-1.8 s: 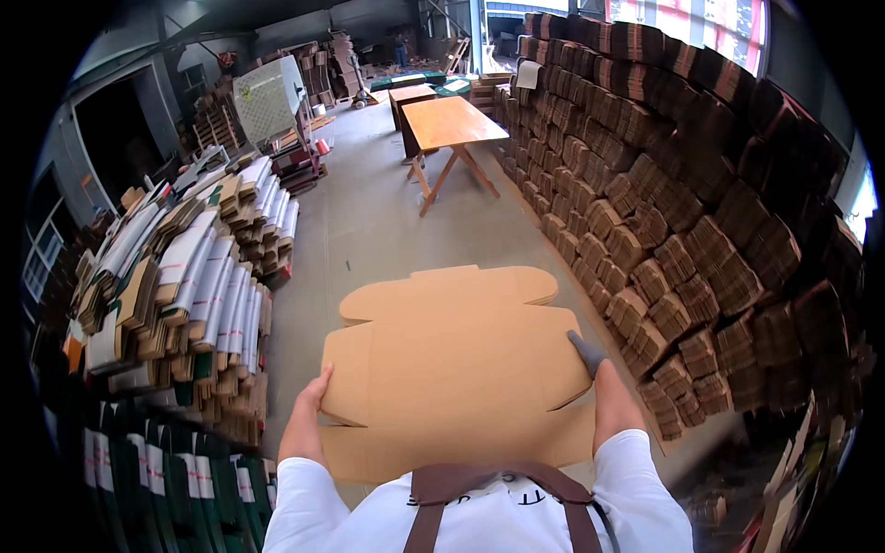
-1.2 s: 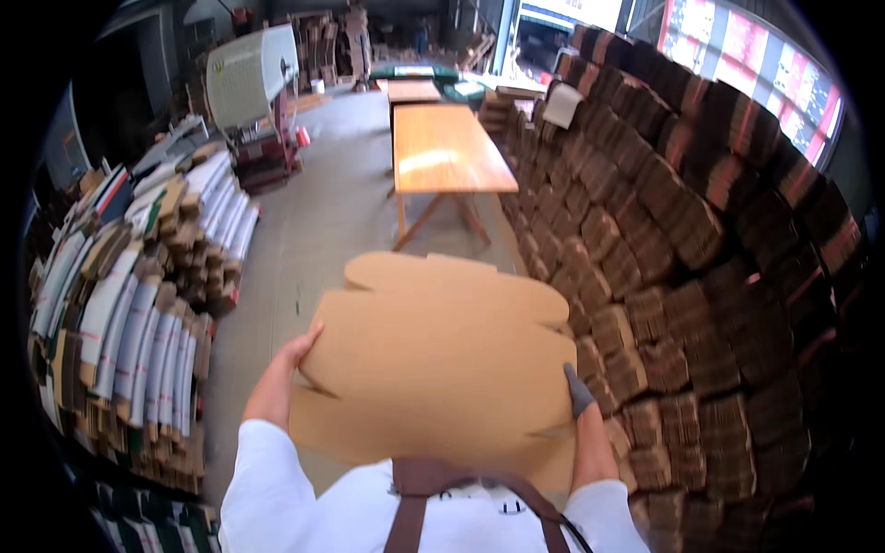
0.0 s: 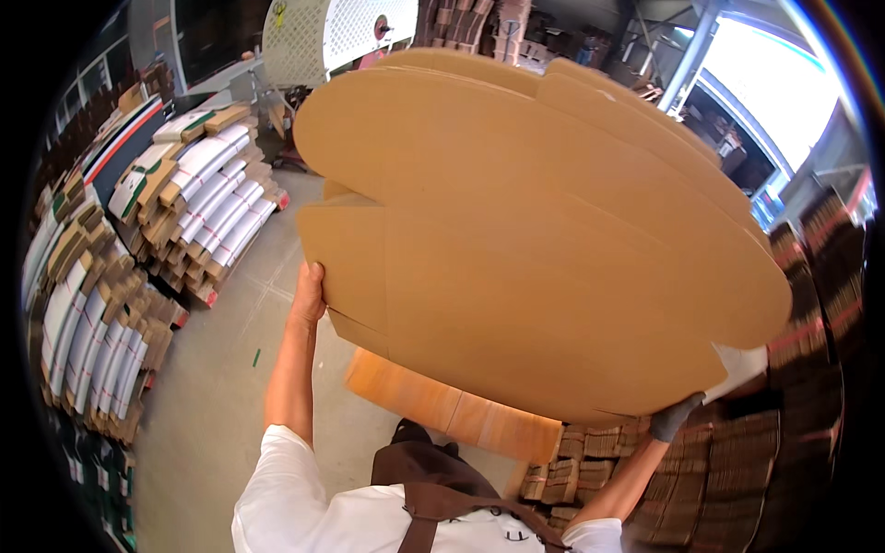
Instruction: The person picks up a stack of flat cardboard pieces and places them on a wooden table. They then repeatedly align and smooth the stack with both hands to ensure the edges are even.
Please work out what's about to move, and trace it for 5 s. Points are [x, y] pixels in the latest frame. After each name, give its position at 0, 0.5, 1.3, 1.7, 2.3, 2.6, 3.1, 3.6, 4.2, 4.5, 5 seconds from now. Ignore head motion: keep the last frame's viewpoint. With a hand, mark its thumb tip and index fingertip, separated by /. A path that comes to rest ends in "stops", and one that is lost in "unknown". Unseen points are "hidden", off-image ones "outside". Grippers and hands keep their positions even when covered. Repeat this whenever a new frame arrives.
stack of flat cardboard box blanks: [532, 249] [505, 275] [455, 401] [456, 420] [509, 272] [468, 339] [453, 358] [458, 358] [450, 327] [466, 339] [464, 358]
left hand: [314, 261]/[336, 243] [360, 290]/[365, 273] [342, 356]/[340, 333] [334, 365]/[332, 347] [383, 244]/[381, 240] [376, 280]/[375, 301] [370, 303]/[362, 323] [361, 303]/[360, 323] [350, 277]/[336, 286] [359, 289]/[340, 294] [360, 301]/[358, 315]

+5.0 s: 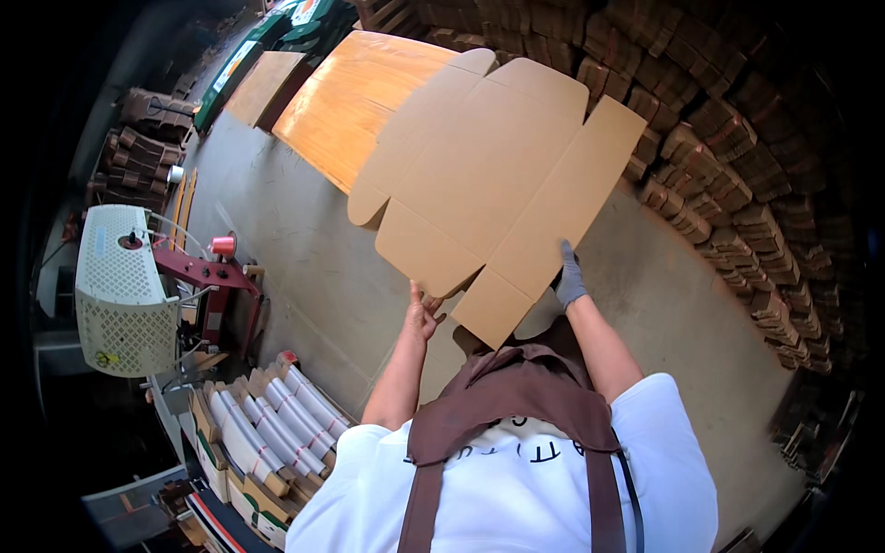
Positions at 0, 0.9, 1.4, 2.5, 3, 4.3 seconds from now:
left hand: [410, 281]/[422, 288] [396, 237]/[410, 244] [399, 267]/[396, 280] [466, 195]/[487, 171] [467, 193]/[488, 169] [437, 177]/[455, 151]
right hand: [562, 239]/[553, 237] [578, 245]/[567, 243] [580, 254]/[575, 254] [620, 219]/[604, 223] [590, 192]/[593, 213] [557, 266]/[531, 263]

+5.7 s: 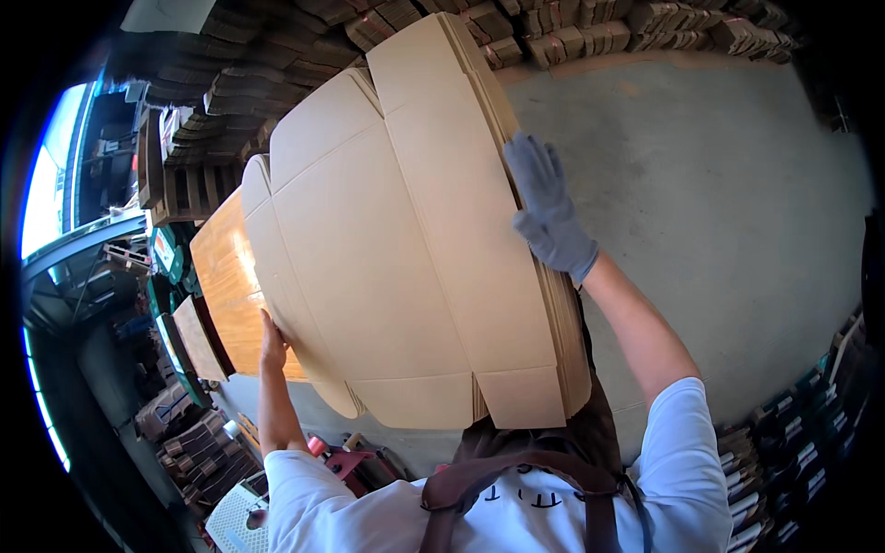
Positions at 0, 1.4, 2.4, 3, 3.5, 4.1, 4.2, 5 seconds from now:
stack of flat cardboard box blanks: [394, 242] [404, 234] [408, 235] [387, 241] [378, 251] [372, 261] [374, 257] [406, 235]
left hand: [263, 307]/[287, 306] [385, 323]/[351, 286] [480, 369]/[460, 318] [465, 367]/[442, 320] [448, 367]/[422, 327] [470, 353]/[454, 338] [473, 353]/[458, 340] [581, 396]/[592, 366]
right hand: [511, 218]/[518, 146] [465, 180]/[478, 106] [428, 210]/[438, 128] [398, 249]/[392, 176] [388, 260]/[382, 194] [379, 271]/[395, 207] [389, 268]/[409, 204] [524, 223]/[514, 183]

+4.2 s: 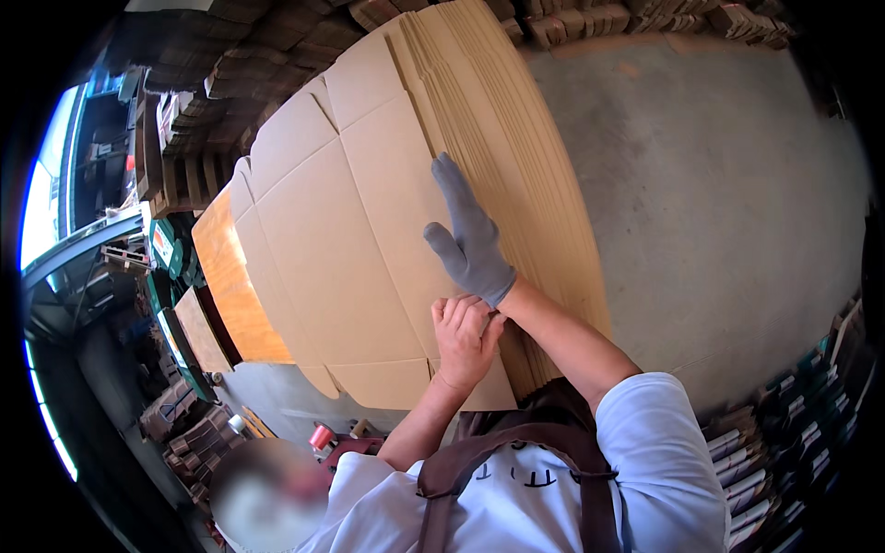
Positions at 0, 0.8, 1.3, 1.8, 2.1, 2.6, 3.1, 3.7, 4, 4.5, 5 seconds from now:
stack of flat cardboard box blanks: [404, 221] [434, 200] [472, 169] [445, 184] [430, 198] [472, 198] [471, 201] [474, 197] [467, 197] [452, 189] [464, 186]
left hand: [502, 319]/[489, 306] [604, 363]/[613, 333] [594, 328]/[604, 301] [605, 321]/[615, 302] [597, 231]/[610, 216] [542, 224]/[567, 206] [538, 228]/[563, 211] [550, 226]/[560, 210] [566, 227]/[576, 206] [586, 219]/[596, 188] [578, 231]/[607, 194]
right hand: [423, 230]/[441, 167] [557, 183]/[545, 146] [583, 115]/[548, 121] [599, 129]/[577, 148] [575, 239]/[555, 240] [564, 250]/[549, 256] [557, 251]/[547, 257] [546, 235]/[533, 231] [540, 239]/[529, 237] [547, 240]/[537, 233] [556, 245]/[548, 239]

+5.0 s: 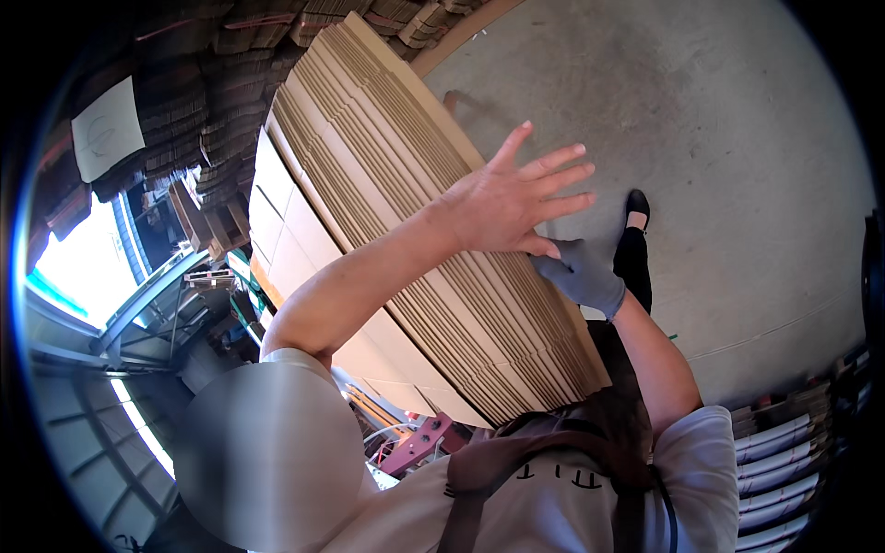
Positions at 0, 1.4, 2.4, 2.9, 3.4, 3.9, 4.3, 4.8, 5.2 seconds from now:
stack of flat cardboard box blanks: [404, 235] [405, 238] [435, 250] [441, 252] [425, 241] [424, 243] [423, 244] [414, 264] [405, 264]
left hand: [551, 256]/[587, 198] [547, 263]/[594, 199] [520, 226]/[540, 209] [512, 230]/[532, 213] [519, 238]/[532, 221] [523, 242]/[533, 226] [521, 241]/[532, 226] [539, 223]/[561, 185] [542, 221]/[561, 184]
right hand: [536, 266]/[530, 257] [547, 255]/[541, 248] [558, 244]/[538, 255] [555, 247]/[544, 244] [554, 246]/[555, 250] [561, 245]/[563, 247] [562, 246]/[563, 248] [517, 257]/[553, 226] [517, 257]/[550, 229]

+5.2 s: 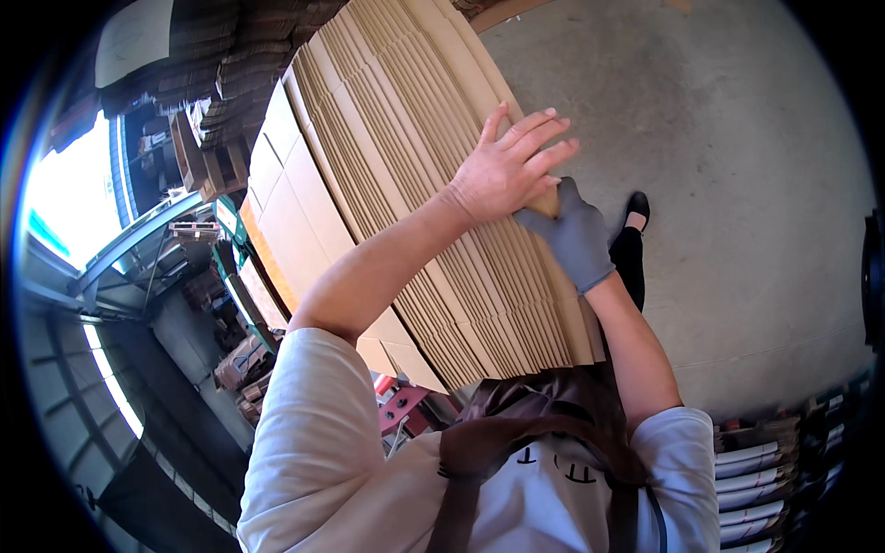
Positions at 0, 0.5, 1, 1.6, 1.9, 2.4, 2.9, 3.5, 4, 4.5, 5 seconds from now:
stack of flat cardboard box blanks: [407, 200] [398, 216] [379, 211] [389, 225] [396, 222] [388, 227] [385, 224] [379, 226] [383, 221] [375, 221] [374, 216]
left hand: [549, 178]/[572, 144] [543, 149]/[557, 126] [539, 181]/[532, 146] [563, 307]/[563, 267] [570, 300]/[570, 261] [584, 304]/[584, 266] [594, 305]/[597, 276] [598, 294]/[607, 264] [583, 305]/[583, 271] [572, 308]/[577, 278] [566, 308]/[564, 272]
right hand: [518, 212]/[553, 193] [521, 205]/[553, 175] [522, 205]/[533, 167] [496, 235]/[470, 165] [500, 236]/[465, 169] [420, 255]/[381, 204] [396, 266]/[364, 222] [370, 282]/[339, 249] [399, 271]/[368, 235] [378, 277]/[348, 241] [418, 272]/[382, 236]

